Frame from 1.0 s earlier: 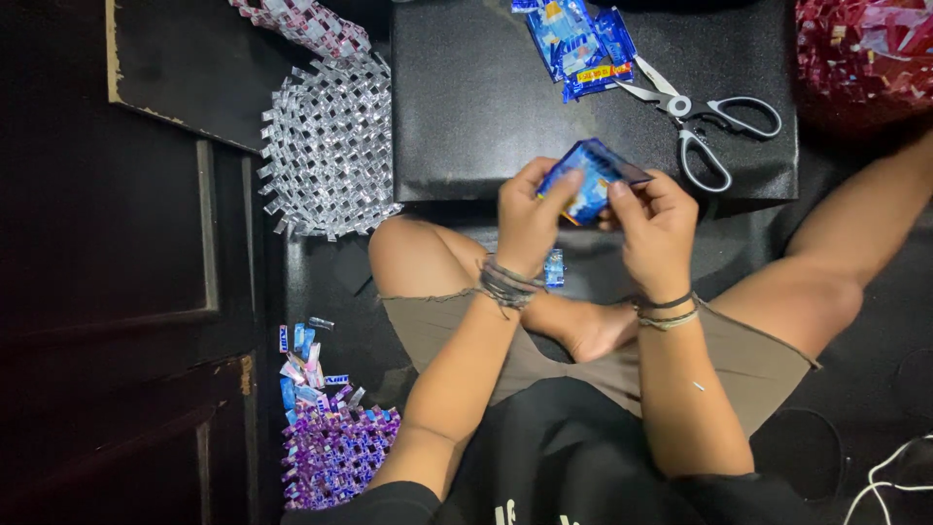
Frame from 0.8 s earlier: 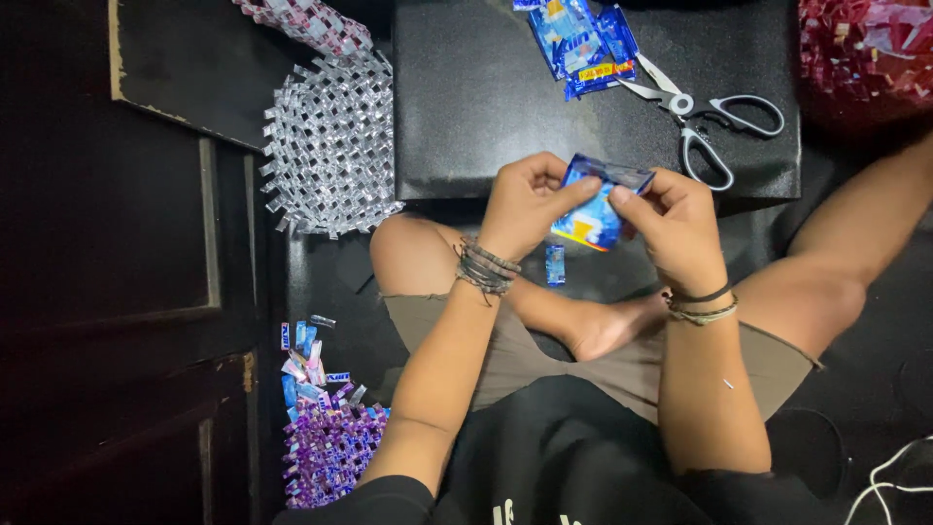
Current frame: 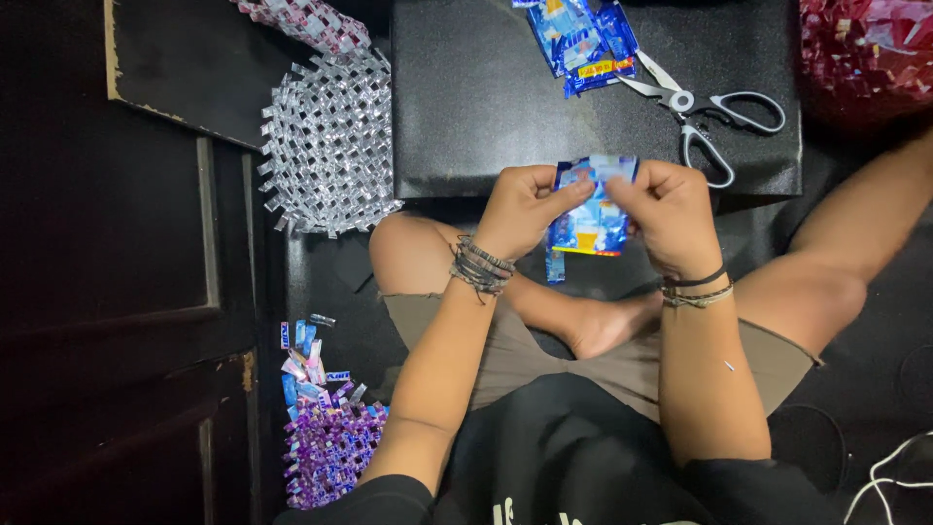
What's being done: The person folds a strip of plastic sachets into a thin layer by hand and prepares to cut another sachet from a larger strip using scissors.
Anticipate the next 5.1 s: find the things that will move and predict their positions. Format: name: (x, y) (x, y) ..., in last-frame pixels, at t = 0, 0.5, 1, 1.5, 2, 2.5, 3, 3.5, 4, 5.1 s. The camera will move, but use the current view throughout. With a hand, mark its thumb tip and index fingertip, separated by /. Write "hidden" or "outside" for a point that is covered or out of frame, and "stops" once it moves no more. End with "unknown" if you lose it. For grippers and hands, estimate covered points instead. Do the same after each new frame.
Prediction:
blue Klin detergent sachet: (592, 206) (591, 189) (579, 178) (570, 162) (573, 150) (597, 188) (608, 180) (606, 173) (603, 160) (605, 138)
grey and black scissors: (690, 106) (690, 106) (690, 106) (689, 105) (678, 140) (670, 134) (700, 136) (708, 136) (700, 127) (637, 223)
left hand: (595, 185)/(581, 206) (568, 161)/(567, 204) (587, 168)/(576, 181) (560, 173)/(567, 133) (564, 147)/(565, 139) (599, 184)/(598, 167) (612, 186)/(610, 178) (626, 185)/(613, 199) (608, 175)/(596, 184) (614, 155)/(601, 163)
right hand: (609, 178)/(629, 206) (610, 196)/(610, 220) (593, 209)/(599, 202) (699, 158)/(718, 108) (697, 189)/(704, 133) (623, 181)/(652, 152) (637, 173)/(666, 148) (643, 168)/(683, 145) (642, 163)/(677, 138) (626, 259)/(627, 225)

